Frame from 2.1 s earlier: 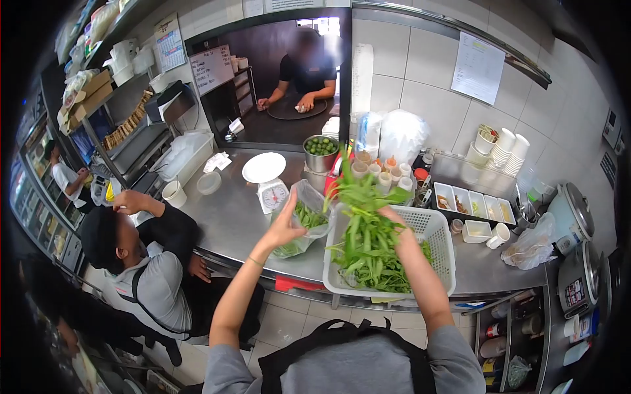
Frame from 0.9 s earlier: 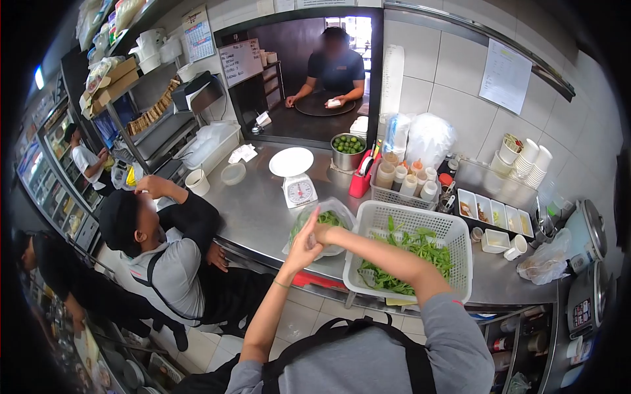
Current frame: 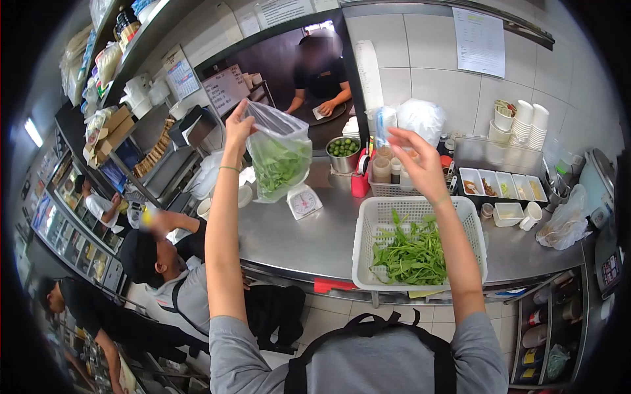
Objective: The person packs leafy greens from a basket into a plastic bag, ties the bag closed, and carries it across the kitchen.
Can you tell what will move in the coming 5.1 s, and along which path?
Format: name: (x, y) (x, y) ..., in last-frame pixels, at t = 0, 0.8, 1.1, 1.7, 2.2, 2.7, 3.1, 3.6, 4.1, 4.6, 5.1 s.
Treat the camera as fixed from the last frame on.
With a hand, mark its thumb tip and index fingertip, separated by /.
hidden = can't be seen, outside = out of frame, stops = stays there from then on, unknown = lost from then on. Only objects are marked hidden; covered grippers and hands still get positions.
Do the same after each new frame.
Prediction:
clear plastic bag: (278, 155) (296, 160) stops
small bunch of leafy greens: hidden hidden hidden hidden (396, 231) (407, 200) (439, 223) (420, 244) (410, 223) (456, 229) (427, 224)
left hand: (253, 120)/(247, 101) (307, 174)/(313, 152) (310, 189)/(324, 159) (321, 291)/(332, 261) (312, 295)/(320, 265) (340, 273)/(348, 254) (390, 240)/(390, 240) (383, 238)/(385, 235) (398, 220)/(393, 206) (399, 225)/(399, 225) (414, 213)/(414, 209)
right hand: (396, 149)/(393, 131) (465, 225)/(463, 219) (451, 222)/(450, 213) (417, 232)/(414, 228) (401, 232)/(396, 229) (425, 190)/(418, 186) (449, 210)/(442, 204) (410, 233)/(411, 229) (408, 212)/(405, 212) (454, 223)/(451, 219) (429, 218)/(428, 211)

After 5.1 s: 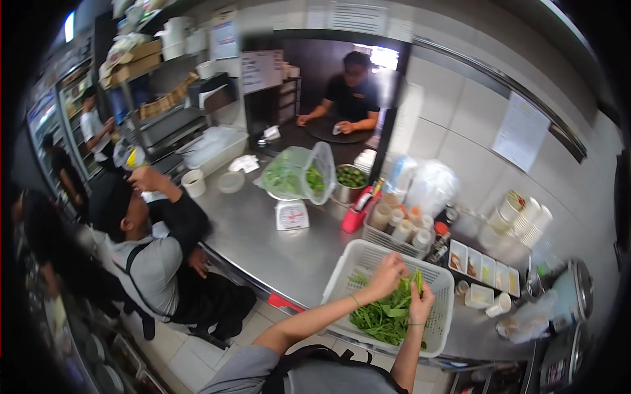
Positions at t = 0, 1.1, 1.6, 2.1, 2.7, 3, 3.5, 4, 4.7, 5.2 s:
clear plastic bag: (297, 174) (306, 194) (300, 263) (299, 260) (293, 259) (293, 257) (299, 254) (302, 254) (298, 252) (287, 257)
small bunch of leafy greens: (409, 289) (423, 253) (303, 248) (306, 256) hidden hidden hidden hidden hidden hidden
left hand: (401, 274)/(403, 270) (301, 154)/(286, 136) (296, 247)/(292, 215) (286, 253)/(288, 221) (270, 245)/(275, 218) (268, 239)/(272, 224) (306, 267)/(312, 256) (273, 272)/(268, 259) (260, 238)/(257, 238) (291, 259)/(268, 221)
right hand: (414, 284)/(415, 277) (437, 240)/(432, 239) (294, 252)/(290, 245) (294, 263)/(284, 256) (292, 254)/(278, 250) (316, 243)/(303, 235) (324, 239)/(306, 224) (344, 224)/(336, 226) (321, 234)/(325, 194) (287, 240)/(284, 231)

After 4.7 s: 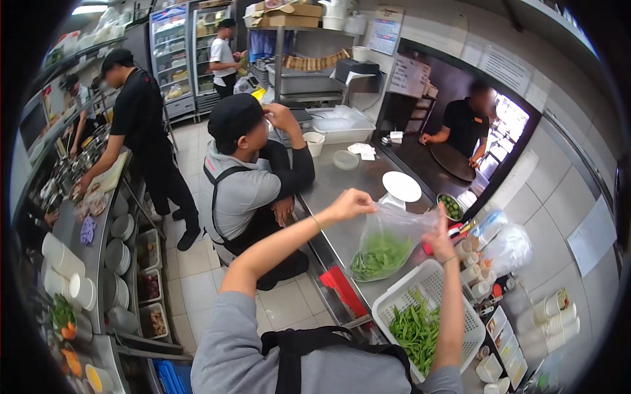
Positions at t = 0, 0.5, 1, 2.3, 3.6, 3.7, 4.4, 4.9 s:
clear plastic bag: (386, 244) (375, 244) (380, 264) (382, 244) (378, 256) (382, 259) (380, 261) (391, 254)
left hand: (374, 213)/(371, 211) (390, 242)/(384, 204) (395, 258)/(389, 240) (387, 223)/(388, 216) (393, 247)/(388, 224) (393, 244)/(390, 231) (394, 252)/(392, 242) (394, 223)/(398, 218)
right hand: (423, 235)/(439, 205) (396, 225)/(396, 217) (382, 240)/(387, 232) (393, 231)/(400, 214) (378, 230)/(380, 219) (380, 234)/(381, 224) (404, 239)/(406, 232) (412, 236)/(415, 230)

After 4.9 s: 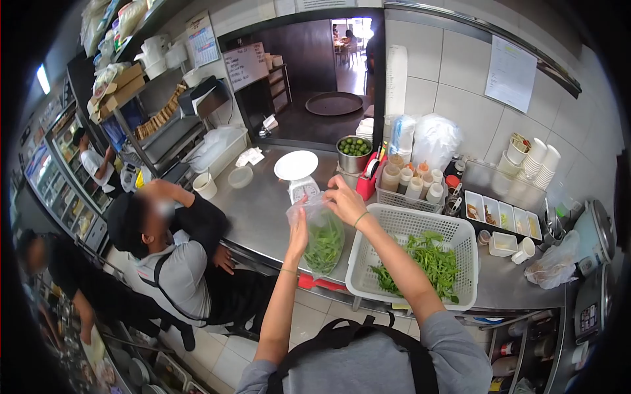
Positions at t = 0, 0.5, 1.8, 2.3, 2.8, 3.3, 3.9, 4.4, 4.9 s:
clear plastic bag: (320, 236) (327, 241) (323, 232) (323, 237) (324, 246) (321, 249) stops
left hand: (302, 210)/(304, 200) (319, 210)/(318, 205) (287, 223)/(282, 216) (312, 230)/(300, 208) (337, 237)/(330, 223) (327, 230)/(323, 220) (311, 213)/(306, 202) (319, 234)/(298, 214) (314, 236)/(307, 230)
right hand: (326, 208)/(324, 201) (332, 212)/(324, 202) (359, 196)/(341, 178) (329, 239)/(328, 197) (308, 223)/(309, 217) (300, 224)/(299, 215) (312, 236)/(314, 215) (296, 223)/(296, 216) (321, 236)/(327, 212)

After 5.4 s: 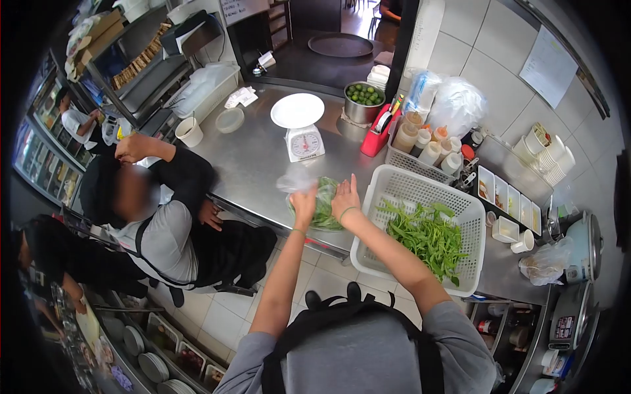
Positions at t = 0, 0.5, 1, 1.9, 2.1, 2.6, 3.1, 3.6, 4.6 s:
clear plastic bag: (317, 202) (325, 213) (295, 197) (292, 201) (291, 202) (289, 201) (286, 198) (284, 200) outside
left hand: (314, 187)/(310, 186) (329, 181)/(324, 176) (288, 181)/(287, 181) (292, 190)/(286, 182) (291, 187)/(286, 180) (285, 193)/(283, 189) (288, 189)/(286, 183) (286, 185)/(285, 185) outside
right hand: (329, 213)/(338, 183) (307, 173)/(310, 152) (282, 177)/(291, 176) (280, 197)/(290, 196) (276, 180)/(280, 175) (272, 189)/(274, 190) (277, 199)/(282, 197) (271, 215)/(276, 208) outside

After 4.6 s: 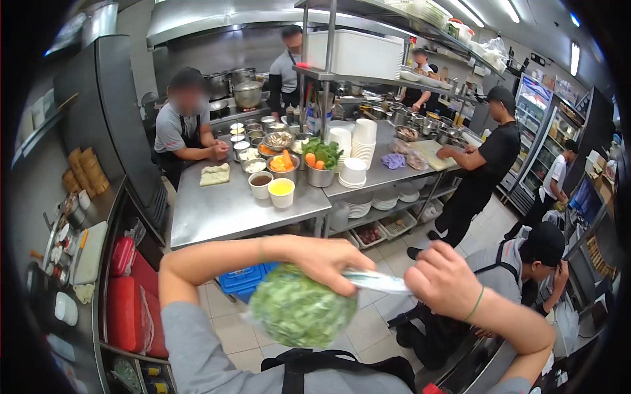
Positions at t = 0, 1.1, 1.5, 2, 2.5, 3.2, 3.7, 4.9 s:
clear plastic bag: (304, 303) (320, 222) (330, 262) (359, 276) (314, 256) (316, 263) (310, 258) (403, 233)
left hand: (352, 292)/(361, 285) (314, 205)/(312, 197) (326, 238)/(329, 234) (340, 270)/(345, 269) (305, 258)/(307, 257) (308, 257)/(311, 259) (304, 256)/(307, 259) (415, 141)/(414, 131)
right hand: (416, 281)/(422, 278) (326, 192)/(322, 190) (326, 231)/(320, 236) (339, 269)/(344, 264) (303, 255)/(309, 249) (313, 263)/(315, 257) (310, 254)/(309, 254) (419, 236)/(411, 235)

